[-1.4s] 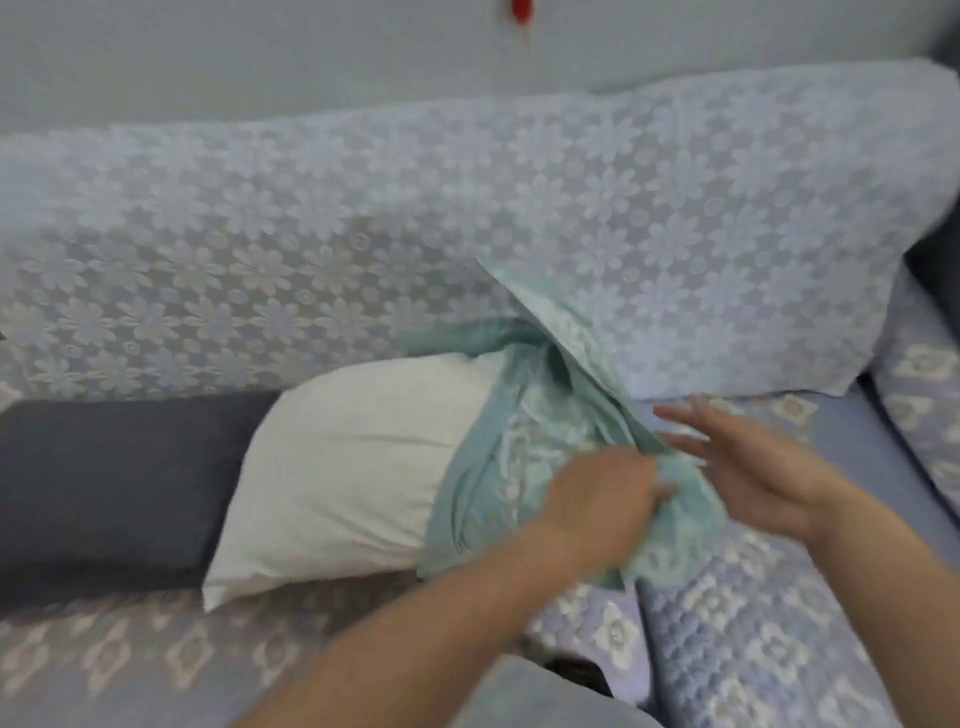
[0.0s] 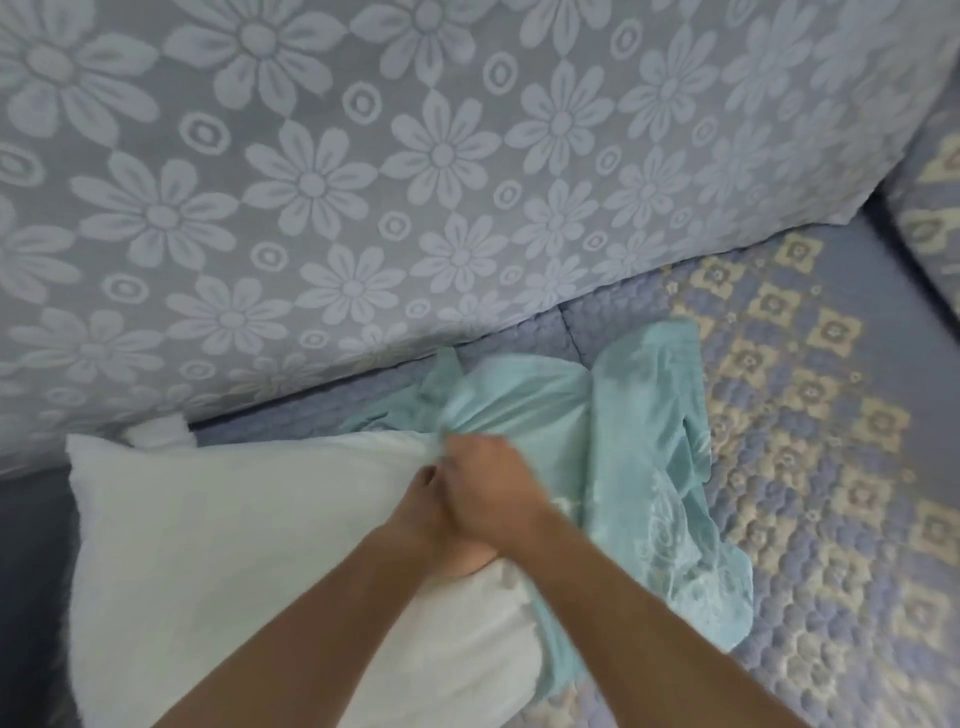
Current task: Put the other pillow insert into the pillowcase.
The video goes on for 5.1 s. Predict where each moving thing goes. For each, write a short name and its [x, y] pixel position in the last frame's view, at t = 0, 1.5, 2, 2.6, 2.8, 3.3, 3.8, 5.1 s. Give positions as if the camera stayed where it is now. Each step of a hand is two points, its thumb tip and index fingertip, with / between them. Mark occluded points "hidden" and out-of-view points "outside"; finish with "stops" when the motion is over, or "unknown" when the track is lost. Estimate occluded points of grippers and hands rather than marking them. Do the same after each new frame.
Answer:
mint green printed pillowcase: [607, 473] [570, 474] [692, 500] [358, 707] outside [351, 712] [392, 659] [371, 674]
white pillow insert: [278, 570] [352, 570] [444, 607] [724, 671] [574, 637] [563, 494] [636, 490] [607, 536]
left hand: [527, 533]/[487, 482] [401, 399]/[401, 370] [484, 372]/[474, 402] [4, 685]/[78, 661] outside outside [220, 689]/[224, 704] outside
right hand: [466, 453]/[462, 450] [645, 427]/[636, 448] [870, 478]/[842, 440] outside outside/[289, 719] [539, 528]/[561, 539] [626, 550]/[639, 524] [423, 496]/[453, 470]

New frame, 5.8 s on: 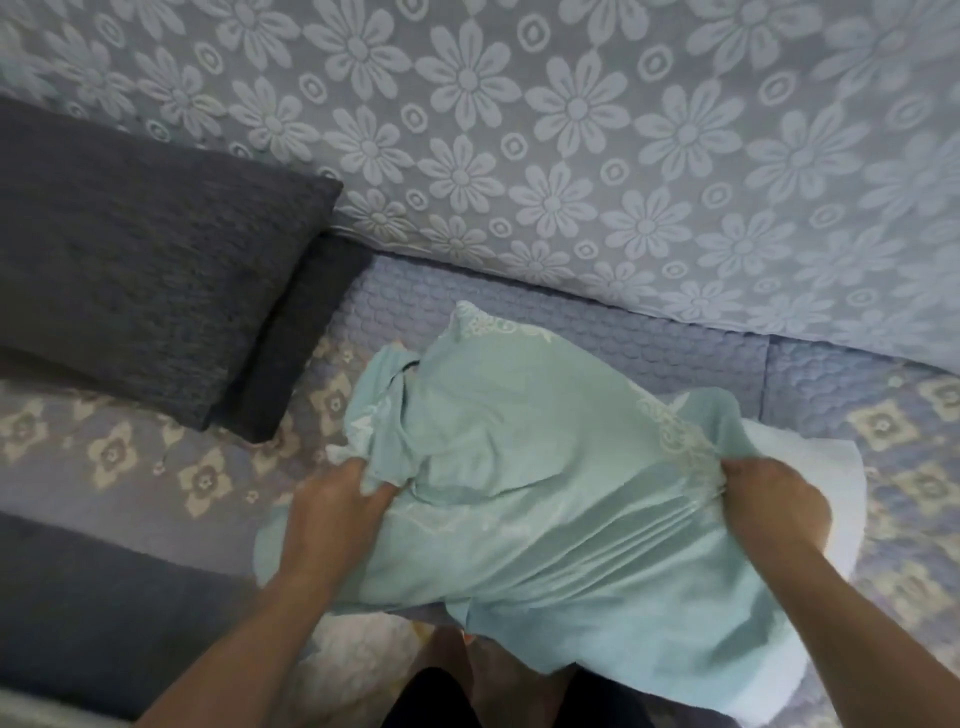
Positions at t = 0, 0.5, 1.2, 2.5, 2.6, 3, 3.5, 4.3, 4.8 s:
mint green printed pillowcase: [547, 495] [526, 527] [531, 555] [541, 533] [540, 530] [549, 520] [557, 516] [550, 505] [552, 492]
white pillow insert: [828, 488] [745, 460] [739, 488] [768, 476] [772, 476] [797, 498] [811, 479] [803, 573] [805, 591]
left hand: [396, 472]/[363, 491] [352, 522]/[356, 555] [358, 522]/[367, 529] [391, 468]/[387, 492] [387, 460]/[389, 490] [378, 445]/[368, 480] [369, 450]/[365, 459] [472, 476]/[455, 437] [342, 440]/[329, 459]
right hand: [738, 470]/[730, 474] [431, 390]/[432, 408] [419, 482]/[409, 435] [521, 410]/[535, 430] [522, 402]/[535, 419] [648, 441]/[654, 473] [689, 417]/[692, 414] [619, 622]/[628, 622] [664, 660]/[675, 673]

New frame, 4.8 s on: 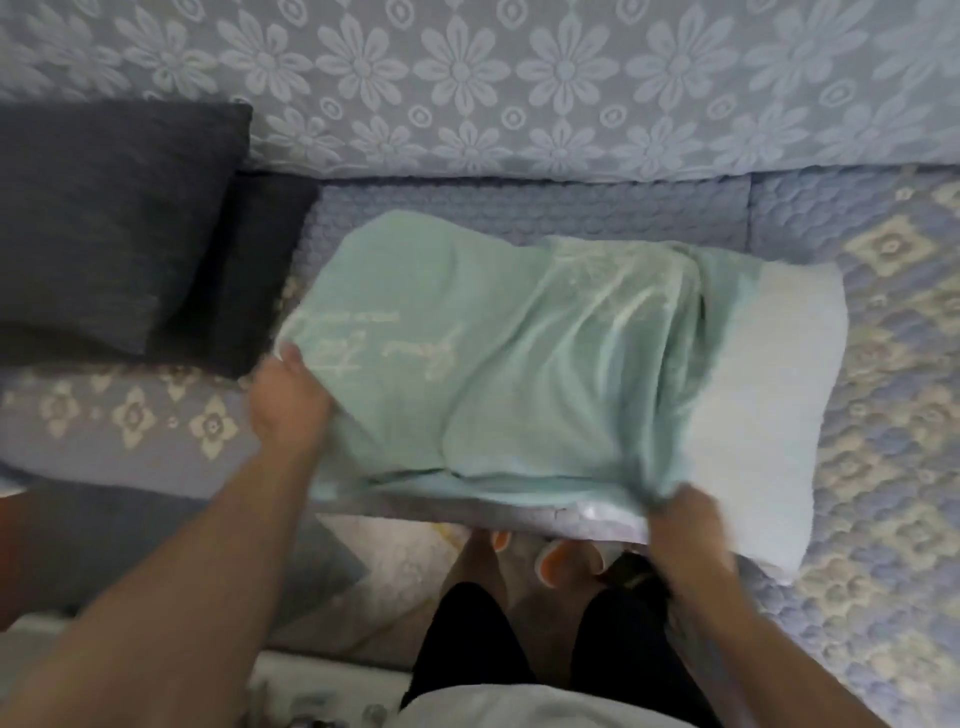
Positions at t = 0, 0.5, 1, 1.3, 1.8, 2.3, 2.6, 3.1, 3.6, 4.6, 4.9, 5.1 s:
mint green printed pillowcase: [502, 368] [518, 396] [484, 377] [503, 372] [502, 357] [506, 356] [504, 354] [523, 349] [492, 349] [517, 357] [536, 363] [535, 363]
white pillow insert: [765, 413] [782, 380] [681, 282] [705, 289] [717, 303] [711, 300] [713, 296] [711, 307] [709, 308] [716, 294] [745, 304] [742, 301]
left hand: [283, 347]/[286, 372] [364, 401]/[348, 385] [364, 390]/[366, 392] [384, 402]/[377, 390] [388, 414]/[379, 417] [459, 389]/[438, 331] [430, 372]/[438, 375] [425, 359]/[432, 357] [326, 364]/[339, 365] [303, 326]/[325, 331] [334, 362]/[358, 374] [375, 360]/[387, 362]
right hand: [640, 510]/[653, 521] [657, 368]/[676, 346] [525, 271]/[540, 283] [596, 264]/[611, 275] [553, 324]/[562, 340] [553, 320]/[540, 323] [557, 321]/[537, 319] [479, 338]/[474, 343] [496, 355]/[490, 367] [576, 356]/[579, 363] [608, 393]/[605, 386] [603, 383]/[598, 382]

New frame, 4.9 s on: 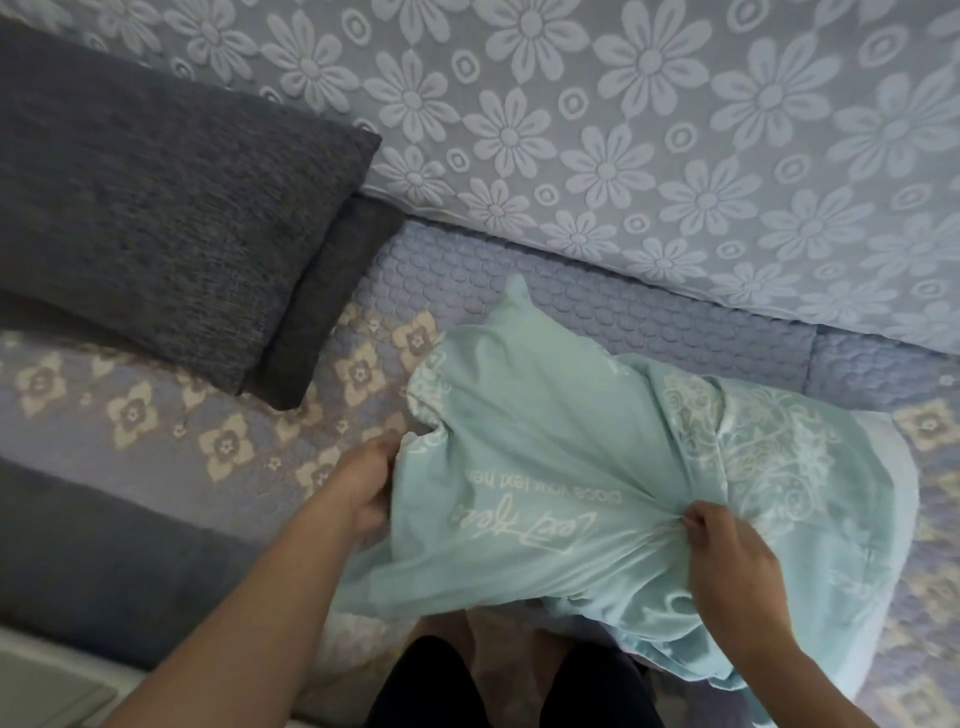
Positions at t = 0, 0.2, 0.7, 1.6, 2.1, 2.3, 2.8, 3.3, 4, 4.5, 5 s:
mint green printed pillowcase: [638, 488] [638, 489] [630, 484] [643, 500] [649, 498] [641, 503] [616, 493] [636, 493] [635, 482] [628, 434] [624, 457]
white pillow insert: [898, 510] [900, 509] [896, 508] [895, 434] [911, 452] [918, 460] [915, 482] [911, 506] hidden hidden hidden
left hand: [415, 430]/[434, 446] [469, 444]/[471, 443] [463, 449]/[464, 405] [413, 476]/[417, 490] [415, 448]/[433, 468] [437, 474]/[444, 494] [418, 455]/[428, 492] [422, 445]/[440, 452] [472, 366]/[467, 368] [520, 387]/[525, 392] [473, 371]/[450, 370]
right hand: [700, 533]/[697, 524] [698, 523]/[693, 520] [648, 504]/[649, 510] [685, 371]/[687, 379] [806, 417]/[810, 410] [627, 355]/[630, 348] [605, 322]/[611, 341] [652, 367]/[653, 375] [533, 428]/[526, 359] [511, 414]/[493, 383] [615, 363]/[616, 355]

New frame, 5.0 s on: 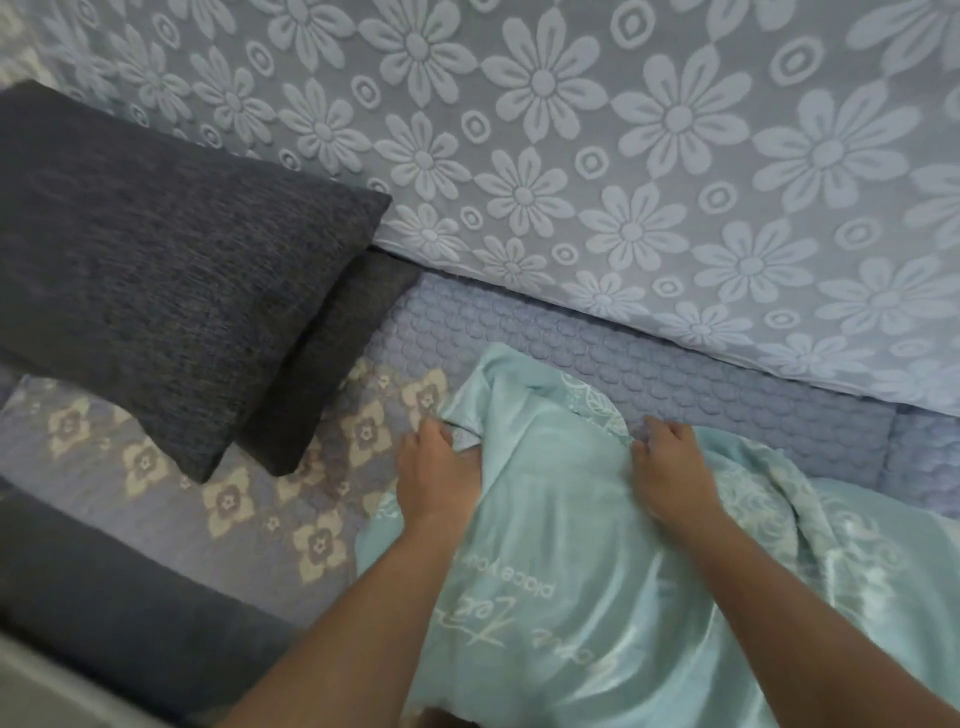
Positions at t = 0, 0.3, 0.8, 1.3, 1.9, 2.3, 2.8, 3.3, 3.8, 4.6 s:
mint green printed pillowcase: [645, 563] [656, 573] [648, 575] [656, 587] [641, 606] [638, 610] [651, 599] [631, 596] [628, 597] [558, 510]
white pillow insert: hidden outside outside outside outside outside outside outside outside [907, 650]
left hand: [475, 446]/[449, 444] [480, 443]/[455, 438] [437, 443]/[411, 471] [458, 436]/[451, 444] [448, 434]/[435, 458] [427, 406]/[420, 415] [405, 573]/[392, 601] [339, 533]/[338, 550] [566, 409]/[539, 379] [451, 655]/[433, 655]
right hand: [640, 444]/[642, 431] [621, 457]/[634, 440] [740, 423]/[743, 438] [781, 531]/[862, 536] [824, 702]/[822, 727] outside outside outside [784, 488]/[819, 479] outside

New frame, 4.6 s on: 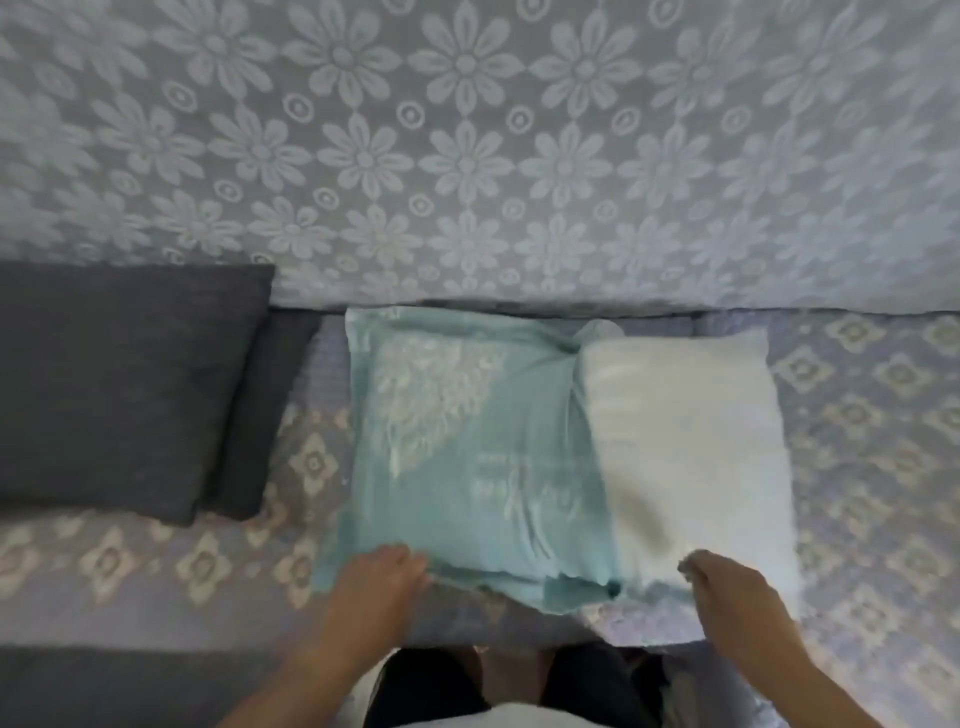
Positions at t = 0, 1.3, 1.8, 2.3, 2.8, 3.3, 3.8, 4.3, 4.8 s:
mint green printed pillowcase: [473, 458] [555, 453] [442, 477] [447, 466] [445, 468] [456, 477] [473, 460] [445, 458] [469, 472]
white pillow insert: [690, 458] [748, 432] [637, 490] [639, 476] [643, 476] [650, 489] [680, 469] [683, 492] [657, 484]
left hand: [425, 586]/[412, 592] [462, 392]/[441, 400] [428, 419]/[409, 391] [443, 419]/[423, 388] [350, 471]/[302, 496] [374, 461]/[303, 454] [362, 518]/[358, 559] [316, 487]/[300, 501] [619, 524]/[617, 499]
right hand: [696, 576]/[674, 575] [658, 454]/[645, 453] [529, 344]/[517, 358] [583, 332]/[587, 325] [567, 361]/[559, 349] [573, 337]/[566, 340] [597, 505]/[585, 494] [642, 615]/[648, 641] [687, 478]/[692, 476]

